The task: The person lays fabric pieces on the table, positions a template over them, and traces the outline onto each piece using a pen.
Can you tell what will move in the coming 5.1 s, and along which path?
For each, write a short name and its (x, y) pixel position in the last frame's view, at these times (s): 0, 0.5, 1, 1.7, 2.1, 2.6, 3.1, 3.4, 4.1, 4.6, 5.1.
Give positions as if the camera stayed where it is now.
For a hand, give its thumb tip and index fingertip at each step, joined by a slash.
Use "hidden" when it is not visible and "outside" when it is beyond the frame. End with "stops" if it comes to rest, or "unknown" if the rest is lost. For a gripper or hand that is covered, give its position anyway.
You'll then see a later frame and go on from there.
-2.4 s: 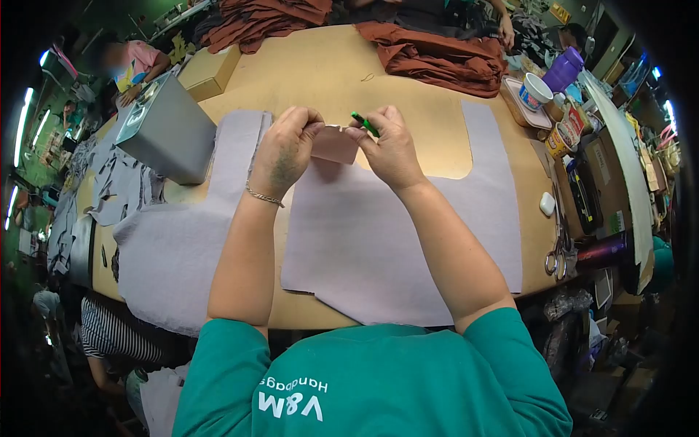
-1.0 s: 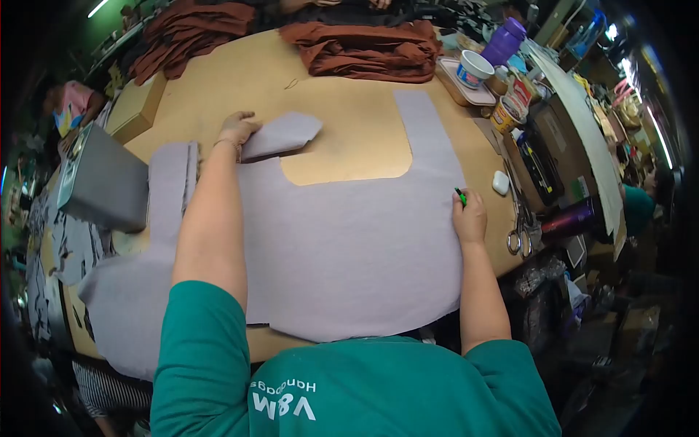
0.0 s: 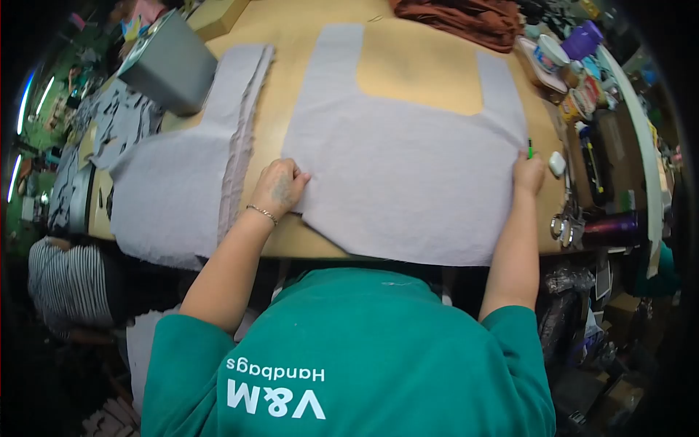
lavender bag-shaped fabric piece: (406, 175) (408, 170) (405, 170) (407, 171) (406, 171) (409, 172) (412, 101) stops
bag-shaped cardboard template: (642, 153) (642, 153) (642, 153) (642, 153) (642, 153) (642, 153) (642, 153) (642, 153) (656, 166) (416, 178) (401, 171)
green pen: (530, 151) (528, 150) (528, 147) (530, 152) (530, 147) (540, 163) (633, 317) (649, 285) (618, 249) (577, 214) (531, 181)
left hand: (310, 180)/(293, 169) (302, 206)/(315, 191) (313, 218)/(331, 198) (308, 173)/(286, 146) (287, 192)/(277, 157) (309, 173)/(295, 133) unknown
right hand: (523, 149)/(529, 157) (523, 150)/(529, 155) (518, 147)/(526, 152) (515, 152)/(529, 154) (519, 147)/(528, 148) (530, 157)/(541, 159) (643, 298)/(636, 295) (662, 278)/(656, 258) unknown

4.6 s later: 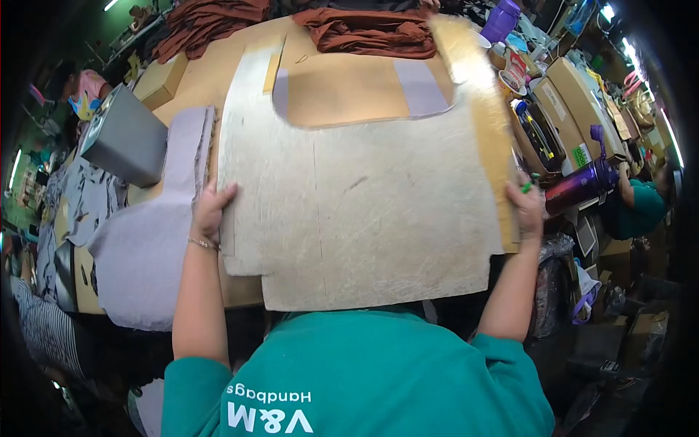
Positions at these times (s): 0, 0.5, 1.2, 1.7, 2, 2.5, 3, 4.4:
bag-shaped cardboard template: (366, 202) (353, 199) (354, 200) (354, 198) (351, 201) (342, 207) (339, 189) (352, 184)
green pen: (526, 187) (477, 172) (479, 172) (479, 170) (478, 171) (477, 171) (469, 150) (474, 155)
left hand: (234, 181)/(241, 172) (259, 182)/(243, 178) (253, 201)/(232, 191) (254, 217)/(232, 202) (255, 219)/(241, 209) (242, 207)/(235, 203) (240, 193)/(233, 195) (249, 192)/(233, 183)
right hand: (509, 183)/(507, 168) (462, 177)/(468, 172) (461, 173)/(476, 175) (460, 174)/(474, 177) (462, 175)/(474, 175) (462, 176)/(475, 177) (455, 158)/(469, 158) (457, 156)/(467, 153)

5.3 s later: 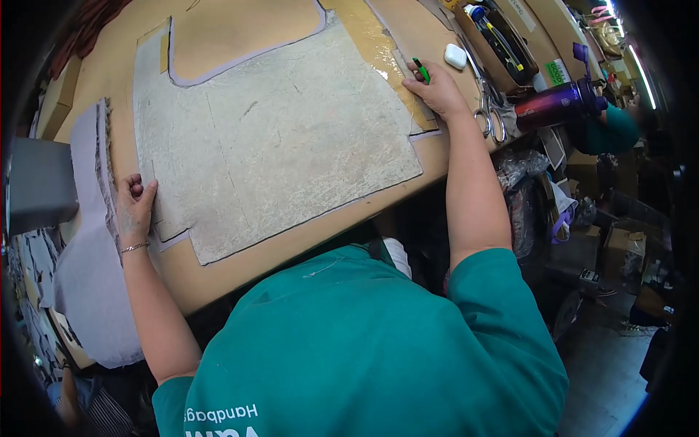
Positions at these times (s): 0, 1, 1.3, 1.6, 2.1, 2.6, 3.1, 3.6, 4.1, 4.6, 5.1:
green pen: (423, 72) (423, 75) (425, 76) (424, 75) (424, 72) (427, 79) (429, 80) (435, 79) (379, 79) (163, 243) (179, 229)
left hand: (153, 182)/(140, 178) (153, 185)/(138, 179) (154, 186)/(139, 181) (155, 186)/(140, 181) (159, 184)/(136, 183) (161, 189)/(140, 187) (163, 188)/(140, 185) (152, 218)/(135, 192) (161, 239)/(141, 191) stops
right hand: (402, 81)/(411, 69) (404, 83)/(414, 69) (405, 84)/(414, 69) (405, 85)/(412, 69) (406, 83)/(416, 70) (409, 89)/(415, 78) (411, 91)/(417, 78) (415, 89)/(419, 75) (359, 80)/(357, 65) (152, 247)/(158, 243) (174, 243)/(177, 237)

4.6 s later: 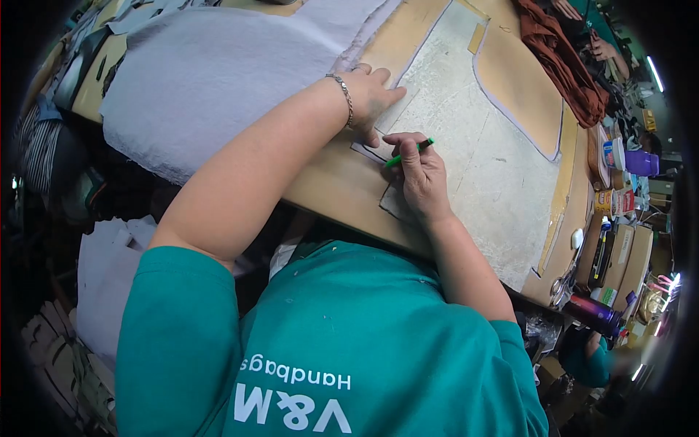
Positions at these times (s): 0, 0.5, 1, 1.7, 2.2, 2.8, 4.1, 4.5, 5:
green pen: (408, 153) (423, 162) (428, 169) (547, 263) (548, 278) (559, 290) (381, 98) (454, 8) outside
left hand: (367, 142)/(398, 90) (368, 141)/(400, 90) (367, 139)/(400, 91) (430, 154)/(467, 125) (516, 280)/(530, 269) (516, 279)/(529, 268) (480, 144)/(485, 108) (489, 148)/(484, 109) (488, 150)/(484, 112)
right hand: (399, 142)/(393, 144) (402, 160)/(407, 160) (409, 166)/(412, 163) (549, 257)/(546, 258) (548, 270)/(547, 273) (556, 281)/(555, 284) (373, 111)/(380, 100) (442, 12)/(450, 11) outside

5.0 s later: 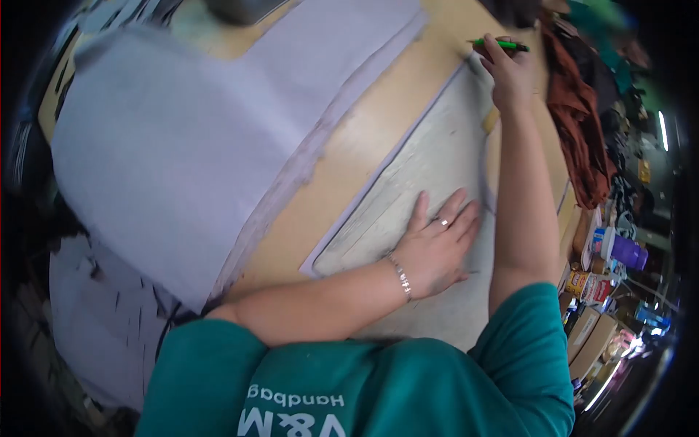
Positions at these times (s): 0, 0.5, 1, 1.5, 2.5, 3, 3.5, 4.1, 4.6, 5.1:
green pen: (500, 45) (332, 234) (475, 83) (534, 55) (516, 43) (519, 46) (540, 89) (510, 167) (539, 88) (508, 208)
left hand: (463, 273)/(475, 226) (457, 266)/(474, 221) (460, 273)/(474, 223) (464, 273)/(480, 222) (506, 82)/(506, 65) stops
right hand: (486, 35)/(490, 39) (315, 254)/(329, 240) (458, 82)/(466, 80) (526, 44)/(535, 50) (507, 34)/(510, 40) (506, 41)/(511, 45) (531, 78)/(533, 82) (502, 163)/(510, 158) (531, 81)/(534, 84) (498, 207)/(510, 204)

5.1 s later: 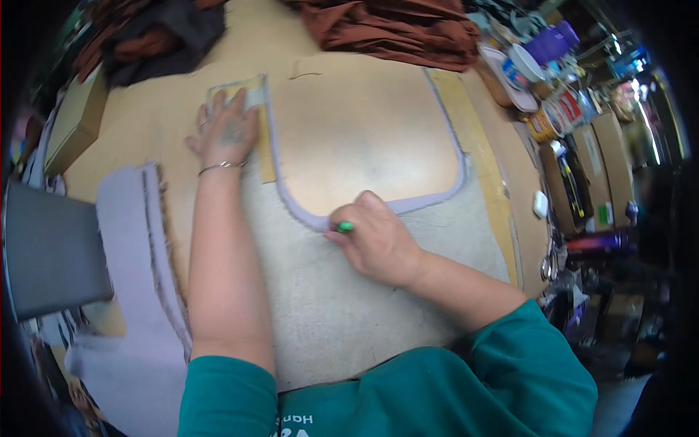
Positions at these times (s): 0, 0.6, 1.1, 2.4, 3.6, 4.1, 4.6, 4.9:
green pen: (343, 227) (456, 92) (314, 54) (469, 117) (442, 52) (480, 79) (542, 299) (516, 149)
right hand: (335, 237)/(336, 226) (446, 101)/(449, 97) (301, 58)/(308, 55) (459, 124)/(463, 119) (434, 54)/(443, 51) (470, 77)/(475, 77) (535, 294)/(537, 292) (507, 146)/(508, 146)

